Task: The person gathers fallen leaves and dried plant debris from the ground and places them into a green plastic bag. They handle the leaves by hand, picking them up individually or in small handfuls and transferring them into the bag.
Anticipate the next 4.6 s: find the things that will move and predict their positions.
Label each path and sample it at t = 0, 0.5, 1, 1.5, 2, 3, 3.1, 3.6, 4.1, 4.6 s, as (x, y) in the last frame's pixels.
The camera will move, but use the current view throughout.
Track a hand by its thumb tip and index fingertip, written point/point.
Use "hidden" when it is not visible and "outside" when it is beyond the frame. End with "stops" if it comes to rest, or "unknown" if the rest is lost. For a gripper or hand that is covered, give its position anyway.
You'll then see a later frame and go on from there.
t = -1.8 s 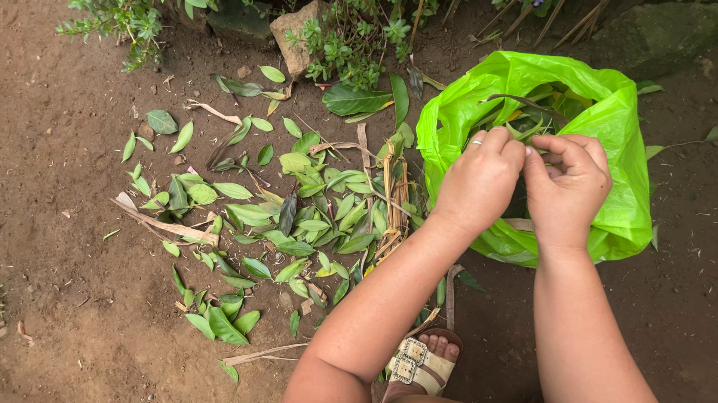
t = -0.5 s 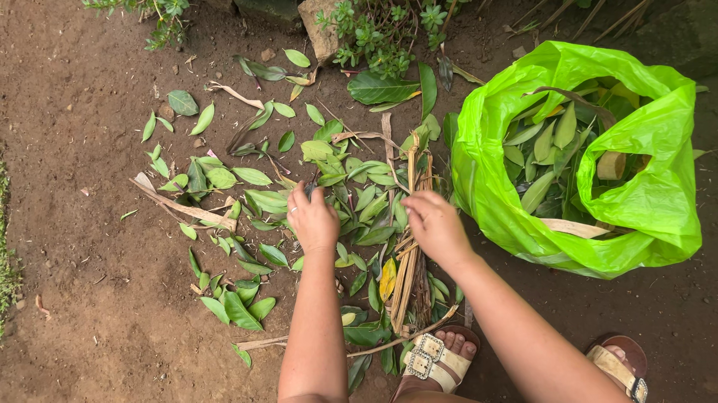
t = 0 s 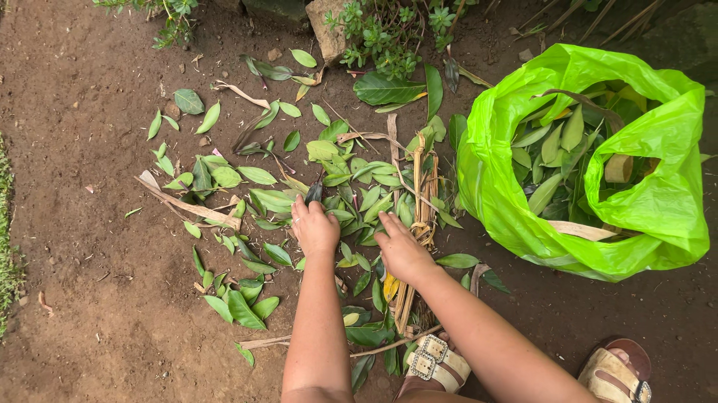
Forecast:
dark blackish leaf: (314, 193) (326, 189) (339, 185) (378, 172) (457, 162) (553, 185) (553, 178) stops
small olive-green leaf: hidden hidden (402, 208) (422, 193) (471, 164) (528, 174) stops
left hand: (331, 215)/(320, 210) (336, 214)/(325, 204) (336, 202)/(333, 183) (376, 181)/(375, 173) (452, 186)/(446, 180) (410, 177)/(410, 170) (417, 181)/(419, 174) (445, 197)/(450, 190) (453, 233)/(456, 226) (451, 233)/(457, 212)
right hand: (386, 251)/(378, 238) (397, 256)/(393, 236) (398, 229)/(395, 227) (430, 203)/(429, 194) (467, 182)/(472, 175) (572, 177)/(584, 166) (571, 177)/(578, 170) (510, 246)/(511, 239) (474, 283)/(466, 261) (475, 290)/(455, 268)

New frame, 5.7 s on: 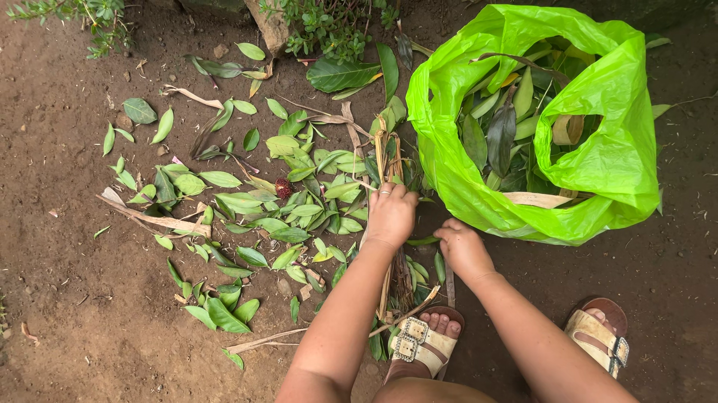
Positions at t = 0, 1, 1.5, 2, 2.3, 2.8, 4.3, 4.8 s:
narrow green leaf: (424, 241) (520, 155) hidden hidden hidden hidden hidden hidden
thin light-green leaf: (409, 195) (474, 152) (518, 144) hidden hidden hidden hidden hidden
bunch of broad green leaves: hidden hidden (664, 155) (664, 155) (664, 155) (641, 160) outside (592, 131)
left hand: (409, 205)/(413, 200) (463, 159)/(463, 149) (514, 152)/(508, 118) (526, 190)/(529, 138) (528, 198)/(533, 142) (529, 206)/(537, 146) (518, 195)/(529, 137) (501, 161)/(511, 116)
right hand: (443, 241)/(436, 235) (540, 175)/(548, 163) (550, 171)/(553, 153) (708, 178)/outside (673, 187)/(680, 181) (609, 182)/(618, 174) (696, 174)/outside (556, 158)/(574, 137)

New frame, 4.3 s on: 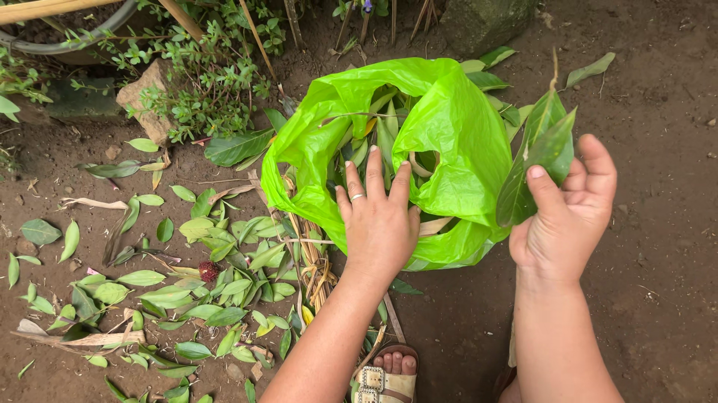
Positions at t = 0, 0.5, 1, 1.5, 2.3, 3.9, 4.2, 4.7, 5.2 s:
green plastic bag: (390, 162) (390, 162) (390, 162) (390, 162) (409, 158) (422, 154) stops
bunch of broad green leaves: (536, 157) (397, 181) (378, 161) hidden hidden hidden hidden hidden hidden
left hand: (413, 215)/(404, 162) (373, 198)/(365, 158) (348, 199)/(335, 164) (346, 198)/(339, 167) (326, 209)/(320, 166) (278, 248)/(259, 213) (299, 240)/(275, 214) (293, 276)/(291, 259) (271, 264)/(266, 254)
right hand: (535, 170)/(583, 140) (424, 181)/(430, 161) (416, 161)/(412, 144) (393, 181)/(377, 162) (372, 224)/(369, 174) (406, 165)/(368, 163) (409, 172)/(369, 167) (404, 172)/(366, 165) (394, 177)/(365, 165)

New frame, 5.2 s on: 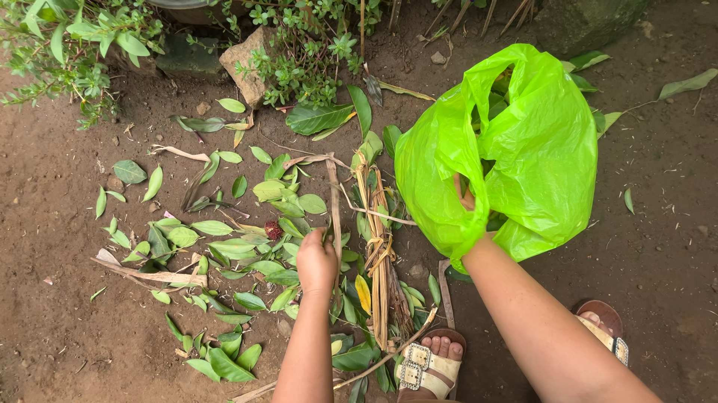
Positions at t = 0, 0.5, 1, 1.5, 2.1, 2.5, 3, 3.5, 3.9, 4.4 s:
small handful of green leaves: (325, 234) (325, 213) (326, 202) (330, 197) (396, 192) (422, 192) (508, 167) (522, 160) hidden hidden
left hand: (327, 240)/(324, 230) (327, 222)/(323, 209) (333, 211)/(325, 204) (340, 203)/(330, 198) (399, 193)/(392, 186) (422, 195)/(415, 189) (491, 185)/(495, 163) (504, 164)/(513, 138) (513, 183)/(507, 139) (495, 182)/(496, 145)
right hand: (467, 174)/(436, 158) (444, 202)/(443, 159) (439, 190)/(444, 154) (378, 210)/(375, 190) (421, 180)/(415, 174) (469, 162)/(466, 153) (519, 158)/(521, 133) (564, 143)/(570, 123) (528, 157)/(555, 125) (485, 174)/(489, 148)

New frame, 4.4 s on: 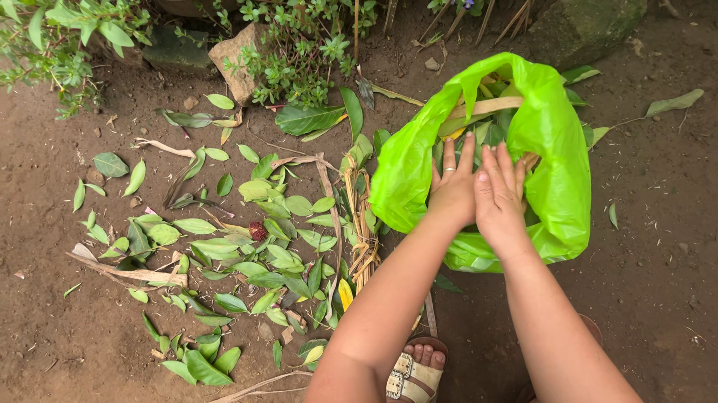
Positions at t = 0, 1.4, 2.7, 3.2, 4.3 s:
handful of mixed green leaves: hidden (270, 188) (269, 236) (278, 244) (344, 213)
small red spiky fruit: (258, 232) hidden hidden hidden (367, 229)
left hand: (489, 184)/(491, 147) (290, 215)/(271, 180) (282, 248)/(285, 226) (294, 257)/(294, 238) (352, 223)/(351, 215)
right hand: (480, 176)/(485, 150) (442, 215)/(454, 167) (435, 214)/(449, 166) (436, 214)/(449, 165) (439, 212)/(444, 179)

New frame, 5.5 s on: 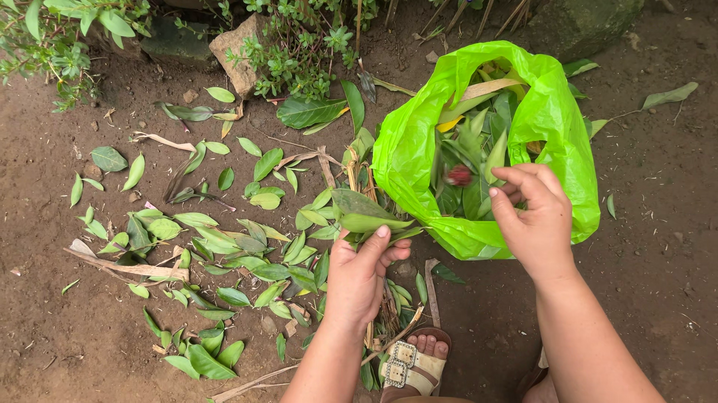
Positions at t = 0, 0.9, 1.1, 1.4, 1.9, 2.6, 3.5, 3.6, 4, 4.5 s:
green plastic bag: (488, 151) (488, 151) (488, 151) (488, 151) (488, 151) (488, 164) (443, 184) stops
handful of mixed green leaves: (368, 215) (443, 191) (449, 199) (457, 195) (488, 192) hidden hidden hidden hidden hidden
left hand: (383, 230)/(387, 222) (457, 199)/(453, 199) (450, 199)/(448, 197) (467, 199)/(459, 188) (497, 196)/(471, 145) (403, 177)/(389, 151) (401, 171)/(383, 159) (406, 175)/(385, 162) (406, 181)/(387, 168) (402, 181)/(383, 167)
right hand: (491, 193)/(493, 174) (473, 221)/(471, 203) (493, 209)/(495, 195) (509, 197)/(514, 186) (531, 197)/(533, 184) (555, 177)/(559, 169) (526, 188)/(514, 180) (526, 188)/(515, 180) (535, 201)/(526, 198) (577, 168)/(588, 162)

